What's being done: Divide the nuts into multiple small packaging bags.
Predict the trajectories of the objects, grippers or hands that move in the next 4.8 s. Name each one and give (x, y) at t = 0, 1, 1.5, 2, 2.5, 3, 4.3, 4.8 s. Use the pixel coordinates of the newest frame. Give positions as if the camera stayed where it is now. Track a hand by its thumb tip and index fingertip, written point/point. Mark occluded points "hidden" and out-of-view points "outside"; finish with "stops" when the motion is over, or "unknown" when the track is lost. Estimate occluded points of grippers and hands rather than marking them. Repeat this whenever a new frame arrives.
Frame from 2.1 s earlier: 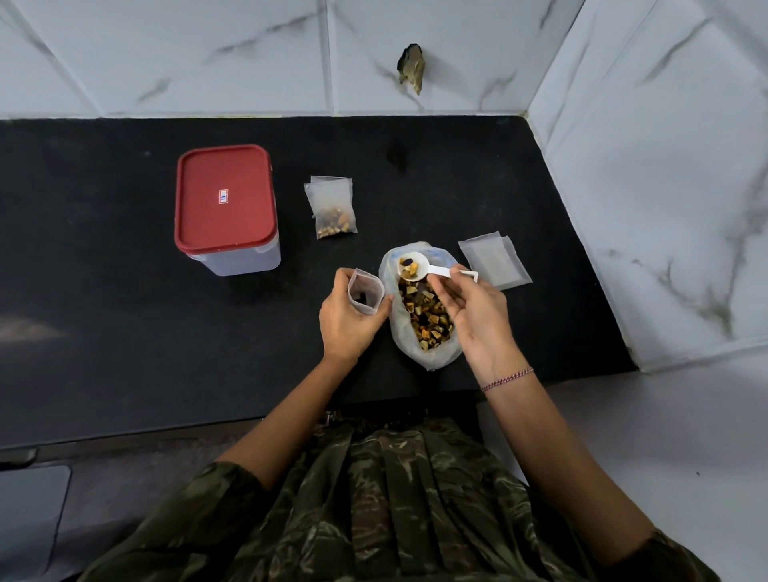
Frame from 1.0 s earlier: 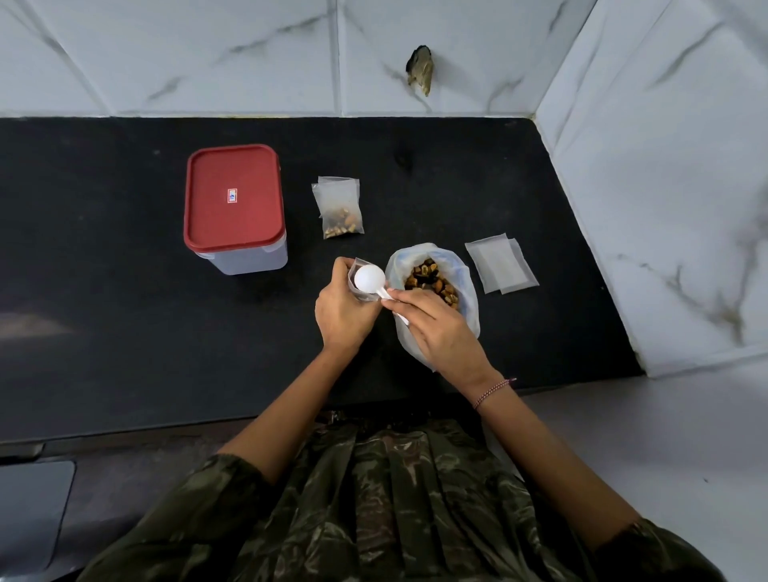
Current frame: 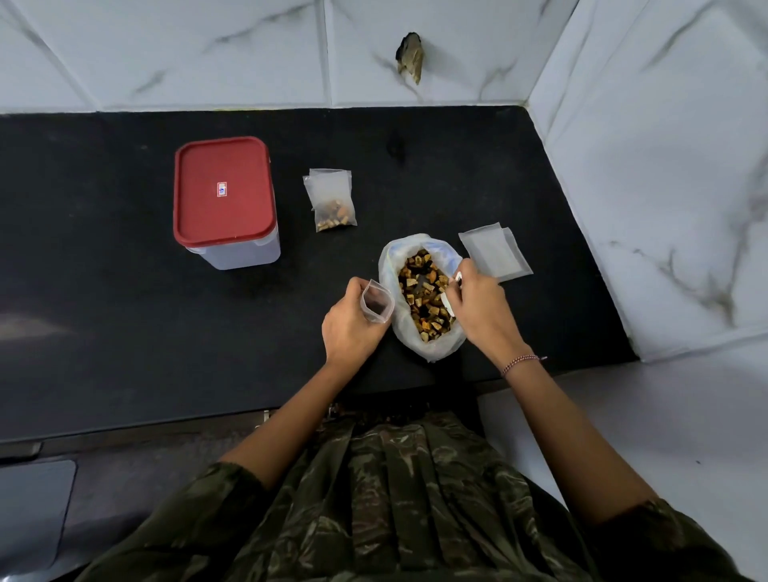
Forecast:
white plastic measuring spoon: (449, 300) (442, 301) (438, 297) (445, 287) (405, 273) (376, 278) (366, 311) (364, 311)
small clear zip bag: (376, 302) (390, 308) (388, 309) (371, 296) (371, 286) (359, 281) (321, 278) (323, 275)
left hand: (391, 305)/(372, 294) (398, 313)/(385, 307) (396, 314)/(383, 307) (395, 302)/(371, 285) (395, 288)/(370, 276) (388, 283)/(359, 268) (340, 281)/(318, 265) (347, 277)/(316, 260)
right hand: (450, 278)/(455, 275) (446, 292)/(447, 294) (454, 290)/(450, 292) (468, 285)/(463, 284) (425, 267)/(422, 269) (391, 290)/(387, 283) (372, 328)/(368, 304) (361, 320)/(363, 305)

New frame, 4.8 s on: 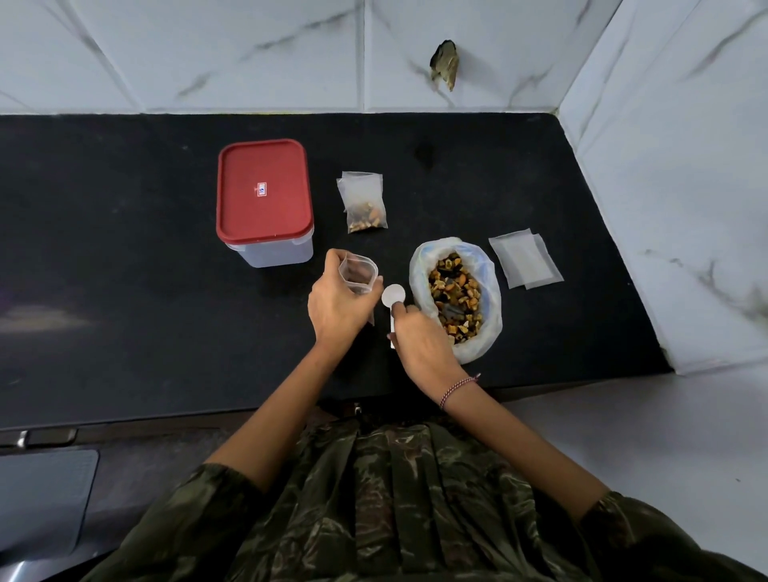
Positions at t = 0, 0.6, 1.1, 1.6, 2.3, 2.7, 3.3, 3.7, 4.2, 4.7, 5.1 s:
small clear zip bag: (359, 275) (370, 247) (382, 228) (384, 206) (376, 199) (369, 202) (365, 194) (363, 197) (370, 192) (376, 201) (376, 201)
left hand: (382, 277)/(352, 260) (405, 239)/(362, 229) (360, 217)/(372, 229) (363, 198)/(376, 217) (356, 183)/(360, 204) (360, 217)/(343, 200) (362, 224)/(352, 205) (363, 226)/(353, 202) (380, 221)/(363, 195) (445, 226)/(426, 197) (513, 242)/(502, 220)
right hand: (393, 320)/(395, 305) (376, 276)/(381, 261) (377, 231)/(374, 223) (404, 190)/(394, 206) (380, 208)/(382, 212) (378, 209)/(387, 202) (379, 218)/(373, 197) (371, 226)/(368, 198) (392, 221)/(385, 184) (451, 234)/(450, 197) (518, 243)/(527, 216)

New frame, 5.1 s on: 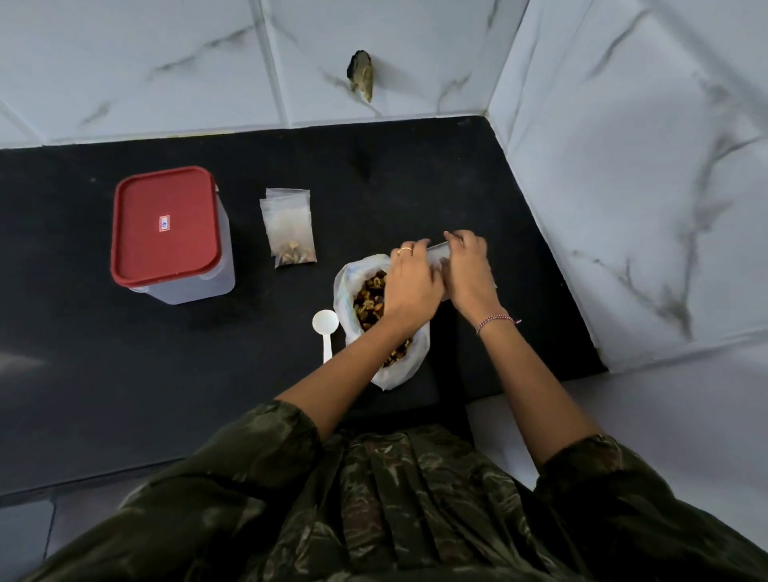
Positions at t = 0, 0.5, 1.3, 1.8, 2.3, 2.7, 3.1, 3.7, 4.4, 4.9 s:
small clear zip bag: (439, 259) (444, 257) (437, 227) (374, 227) (331, 240) (318, 232) (319, 233) (298, 269) (288, 287) (290, 311)
left hand: (433, 257)/(423, 235) (472, 267)/(439, 252) (416, 225)/(405, 214) (346, 205)/(344, 221) (317, 237)/(315, 238) (311, 235)/(307, 234) (294, 229)/(288, 214) (317, 281)/(295, 246) (312, 295)/(288, 274) (318, 313)/(282, 295)
right hand: (443, 256)/(451, 227) (457, 272)/(467, 248) (436, 236)/(450, 226) (378, 237)/(387, 218) (345, 222)/(363, 205) (318, 233)/(330, 218) (329, 238)/(326, 222) (278, 293)/(277, 278) (277, 302)/(278, 293) (316, 348)/(327, 322)

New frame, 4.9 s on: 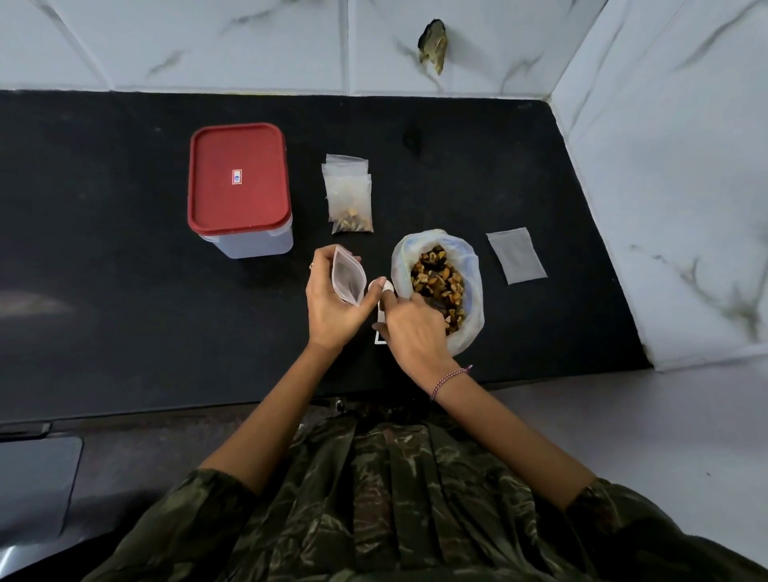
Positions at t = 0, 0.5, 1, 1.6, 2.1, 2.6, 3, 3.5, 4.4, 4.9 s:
white plastic measuring spoon: (382, 312) (382, 286) (453, 282) (439, 277) (441, 282) (450, 280) (452, 277) (412, 264) (456, 264) (434, 275)
small clear zip bag: (348, 276) (345, 291) (372, 299) (398, 309) (397, 308) (399, 303) (382, 285) (378, 269) (378, 268) (392, 284)
left hand: (385, 279)/(351, 257) (379, 289)/(353, 280) (396, 306)/(377, 284) (409, 316)/(397, 303) (410, 314)/(396, 303) (412, 314)/(400, 296) (410, 298)/(387, 274) (406, 272)/(381, 259) (405, 274)/(383, 262) (413, 295)/(390, 279)
right hand: (374, 314)/(385, 290) (391, 296)/(394, 268) (459, 285)/(456, 278) (450, 270)/(446, 281) (451, 278)/(445, 276) (460, 284)/(454, 281) (460, 287)/(452, 285) (433, 270)/(420, 262) (466, 272)/(461, 259) (445, 284)/(437, 265)

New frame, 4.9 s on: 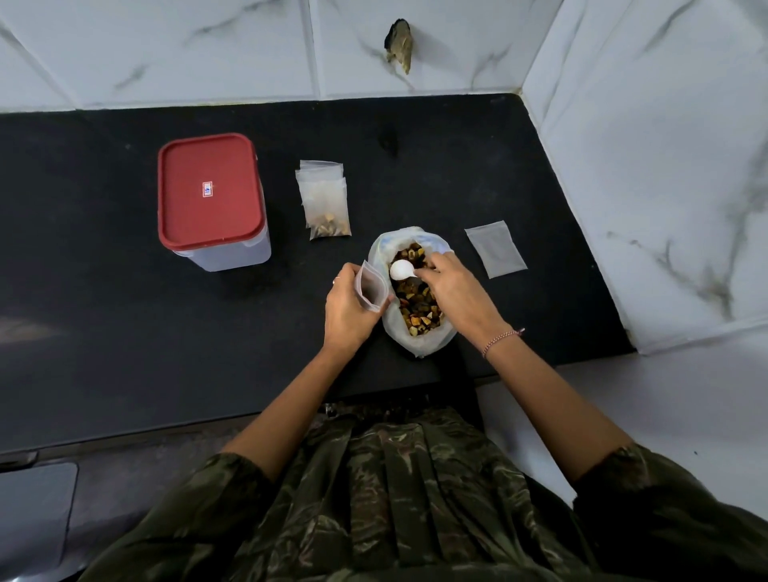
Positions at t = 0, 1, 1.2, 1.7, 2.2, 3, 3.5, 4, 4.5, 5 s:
white plastic measuring spoon: (415, 275) (428, 280) (427, 281) (434, 276) (426, 264) (378, 277) (431, 271) (415, 283) (426, 274) (422, 283)
small clear zip bag: (372, 287) (377, 295) (382, 294) (378, 292) (368, 280) (362, 272) (359, 274) (373, 283) stops
left hand: (394, 297)/(370, 282) (396, 300)/(374, 289) (400, 300)/(379, 290) (398, 300)/(377, 289) (396, 287)/(368, 276) (389, 276)/(364, 260) (381, 277)/(361, 266) (390, 290)/(371, 275) (388, 291)/(372, 282) (396, 292)/(379, 288)
right hand: (425, 283)/(416, 265) (431, 276)/(427, 278) (432, 274)/(426, 275) (444, 279)/(436, 276) (434, 270)/(427, 268) (396, 287)/(386, 269) (439, 280)/(433, 263) (429, 298)/(419, 273) (430, 269)/(427, 266) (426, 276)/(420, 276)

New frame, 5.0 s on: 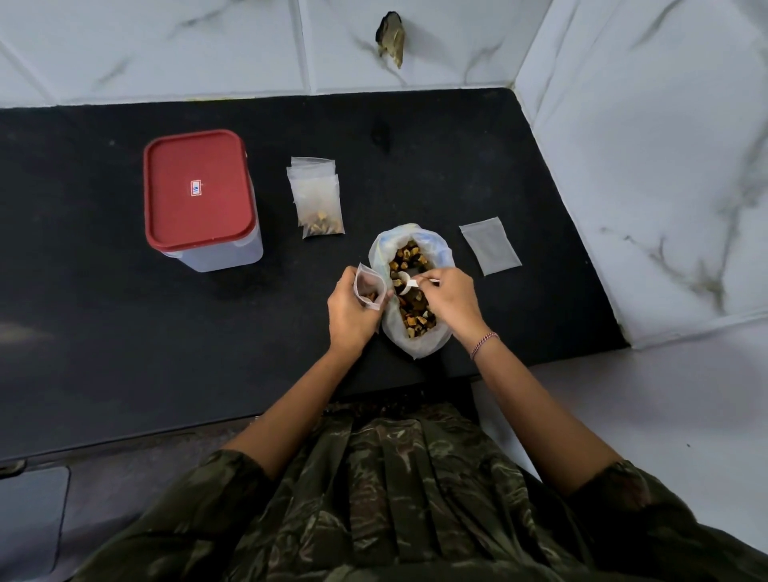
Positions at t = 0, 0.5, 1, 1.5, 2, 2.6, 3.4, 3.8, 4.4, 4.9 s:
white plastic measuring spoon: (418, 282) (421, 279) (415, 261) (372, 269) (369, 272) (361, 306) (350, 319) stops
small clear zip bag: (370, 287) (369, 284) (359, 274) (352, 269) (344, 268) (307, 279) (305, 272) (308, 264) (322, 244) (320, 227)
left hand: (391, 291)/(373, 286) (391, 290)/(372, 282) (382, 277)/(362, 269) (376, 270)/(355, 260) (367, 271)/(345, 259) (329, 280)/(307, 271) (333, 274)/(299, 266) (335, 265)/(294, 254) (291, 224)/(310, 240) (285, 208)/(304, 229)
right hand: (420, 274)/(415, 274) (427, 279)/(419, 275) (424, 265)/(415, 261) (384, 271)/(376, 258) (383, 279)/(376, 264) (372, 312)/(364, 295) (334, 279)/(345, 266) (315, 265)/(326, 269) (336, 219)/(334, 226) (307, 210)/(315, 214)

